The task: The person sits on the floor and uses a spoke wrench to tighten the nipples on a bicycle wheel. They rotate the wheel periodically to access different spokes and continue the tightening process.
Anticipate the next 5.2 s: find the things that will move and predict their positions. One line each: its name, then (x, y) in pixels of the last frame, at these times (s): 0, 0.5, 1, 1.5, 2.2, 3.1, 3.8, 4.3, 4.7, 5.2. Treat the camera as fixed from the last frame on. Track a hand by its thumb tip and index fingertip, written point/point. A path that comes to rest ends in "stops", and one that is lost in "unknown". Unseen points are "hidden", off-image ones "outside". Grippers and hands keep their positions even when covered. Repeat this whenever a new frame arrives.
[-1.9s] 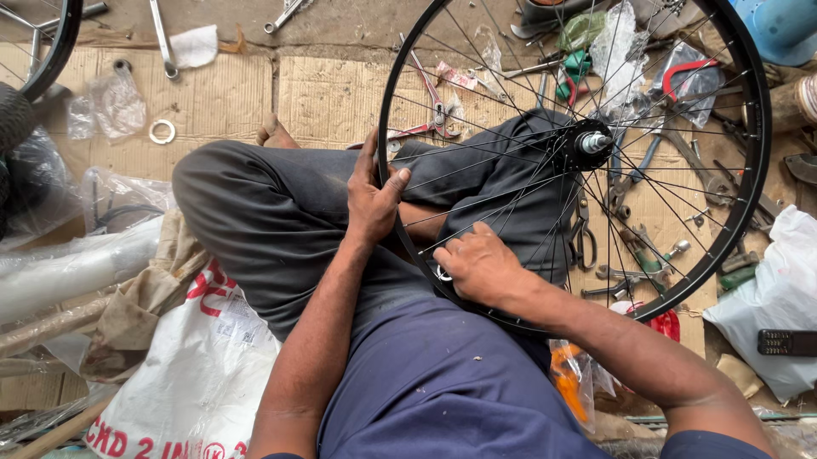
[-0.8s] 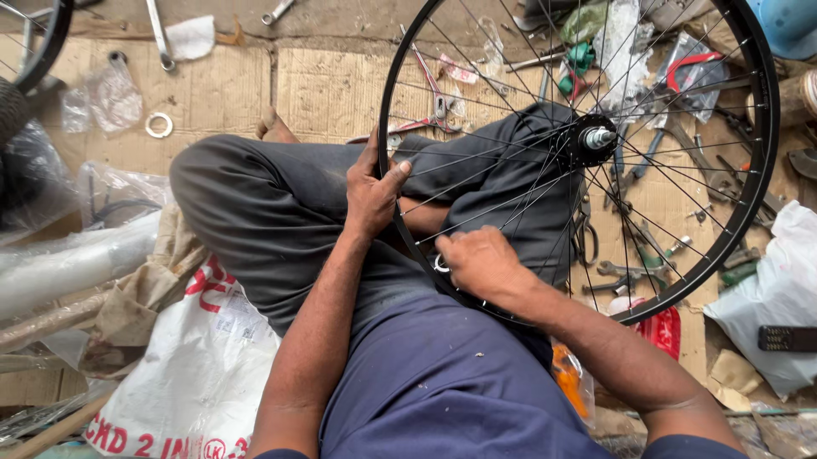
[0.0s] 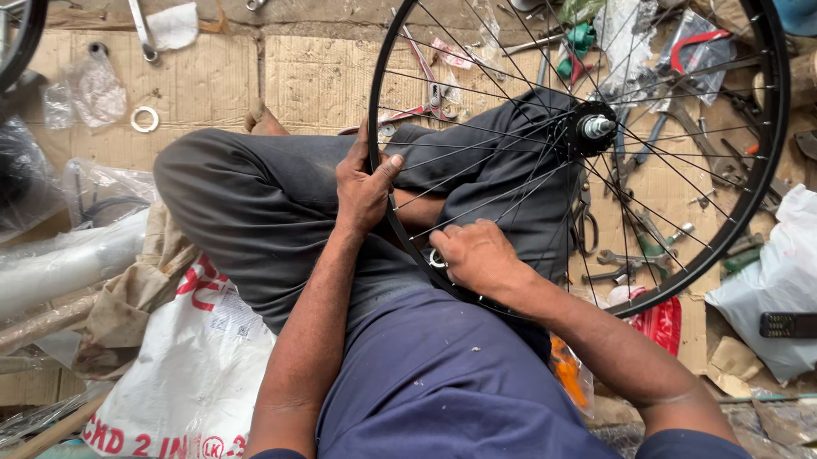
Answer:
round silver spoke wrench: (438, 258) (439, 255) (441, 259) (441, 259) (439, 230) (431, 243) stops
right hand: (451, 256)/(445, 247) (459, 278)/(451, 258) (455, 247)/(441, 240) (450, 263)/(440, 242) (455, 244)/(443, 228) (445, 242)/(430, 229) (445, 242)/(440, 238) (446, 263)/(448, 251) (440, 263)/(429, 245) (444, 261)/(432, 240)

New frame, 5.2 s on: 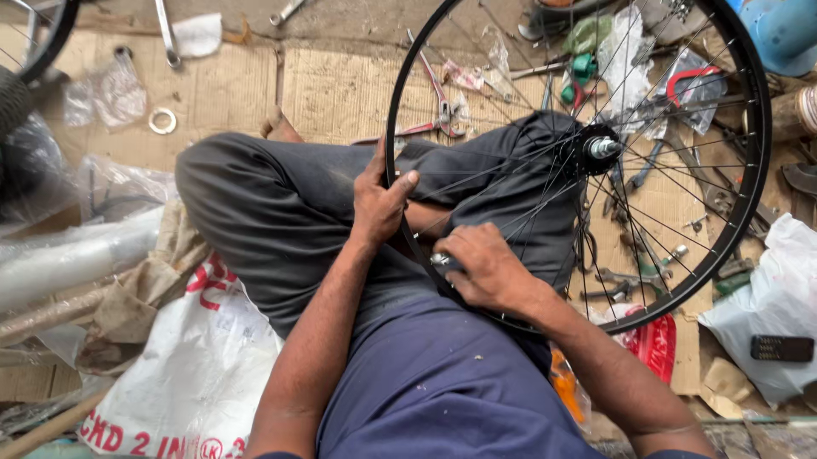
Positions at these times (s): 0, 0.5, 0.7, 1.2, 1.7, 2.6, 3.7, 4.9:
round silver spoke wrench: (440, 259) (460, 246) (456, 251) (457, 253) (459, 251) (436, 248) (434, 259) (432, 242)
right hand: (454, 275)/(443, 253) (458, 262)/(466, 248) (454, 266)/(462, 252) (453, 263)/(461, 252) (468, 255)/(463, 248) (446, 247)/(436, 238) (441, 254)/(425, 238) (439, 247)/(429, 236)

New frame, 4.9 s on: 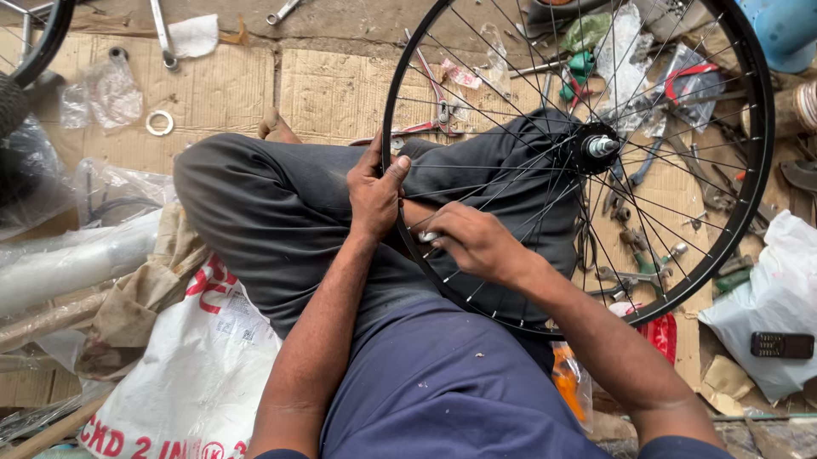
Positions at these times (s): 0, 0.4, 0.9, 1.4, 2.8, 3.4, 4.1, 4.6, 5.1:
round silver spoke wrench: (429, 237) (422, 232) (433, 250) (437, 251) (440, 252) (448, 256) (438, 254) stops
left hand: (406, 161)/(387, 126) (406, 157)/(386, 124) (412, 162)/(389, 120) (413, 166)/(391, 123) (424, 167)/(398, 120) (427, 171)/(399, 122) (417, 172)/(394, 128) (416, 172)/(392, 129) (423, 172)/(394, 128)
right hand: (436, 242)/(426, 231) (426, 234)/(416, 224) (445, 265)/(429, 237) (456, 243)/(435, 231) (450, 243)/(441, 238) (461, 272)/(463, 257) (446, 270)/(428, 239) (441, 257)/(431, 241) (440, 258)/(434, 242)

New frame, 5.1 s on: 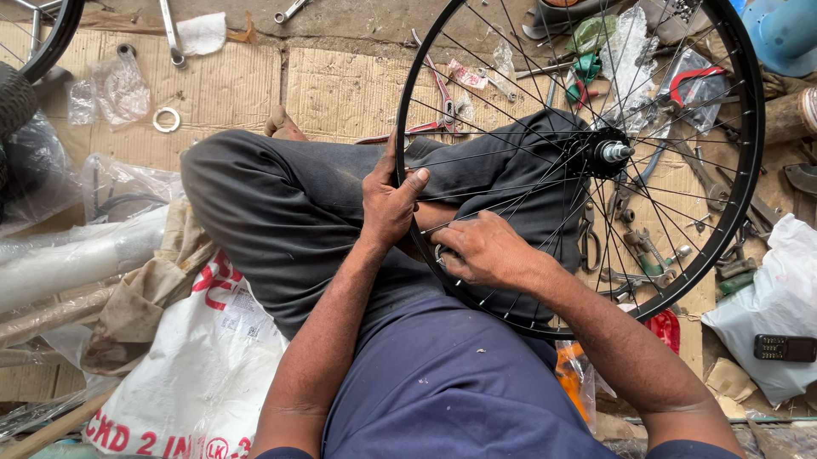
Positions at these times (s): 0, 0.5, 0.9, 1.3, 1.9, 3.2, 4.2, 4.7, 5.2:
left hand: (428, 172)/(399, 128) (428, 172)/(397, 126) (417, 159)/(396, 115) (414, 168)/(392, 124) (417, 171)/(392, 128) (413, 170)/(389, 126) (416, 164)/(392, 123) stops
right hand: (445, 258)/(438, 242) (454, 257)/(438, 241) (456, 274)/(455, 257) (448, 256)/(436, 242) (456, 259)/(455, 247) (456, 277)/(442, 249) (448, 243)/(444, 239) (453, 270)/(443, 241) (453, 271)/(450, 261)

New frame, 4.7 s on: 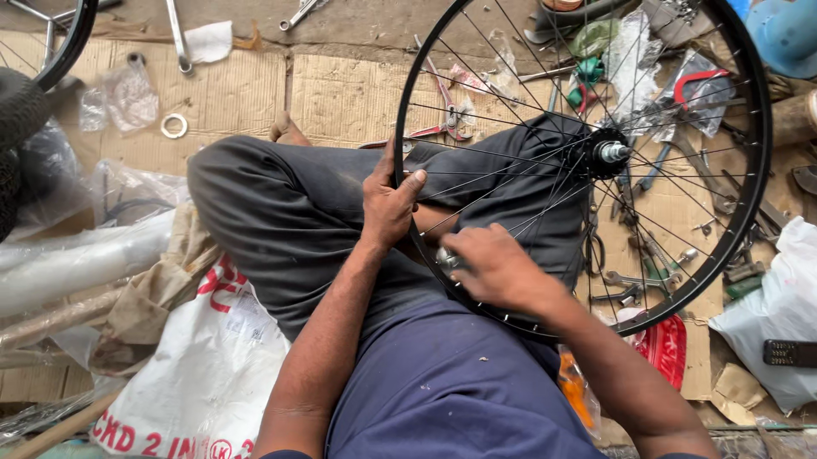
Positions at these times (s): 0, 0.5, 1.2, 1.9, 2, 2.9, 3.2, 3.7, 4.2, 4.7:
round silver spoke wrench: (447, 258) (450, 256) (452, 262) (450, 259) (452, 260) (453, 262) (465, 220) (440, 252) (439, 256) (441, 260)
right hand: (458, 274)/(448, 246) (459, 276)/(456, 265) (467, 257)/(456, 246) (460, 279)/(460, 262) (459, 280)/(458, 271) (461, 277)/(453, 255) (476, 239)/(473, 225) (449, 259)/(440, 240) (450, 249)/(438, 236) (454, 260)/(451, 251)

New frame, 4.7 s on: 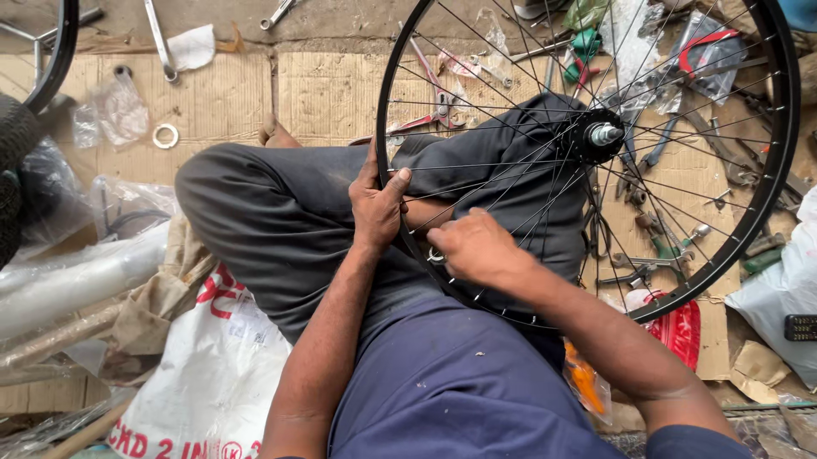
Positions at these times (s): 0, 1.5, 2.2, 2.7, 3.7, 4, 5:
round silver spoke wrench: (437, 255) (443, 248) (438, 215) (436, 248) (437, 254) stops
right hand: (450, 254)/(446, 246) (451, 269)/(438, 234) (453, 228)/(439, 217) (445, 255)/(429, 235) (454, 271)/(437, 245) (456, 262)/(436, 244) (449, 275)/(431, 241)

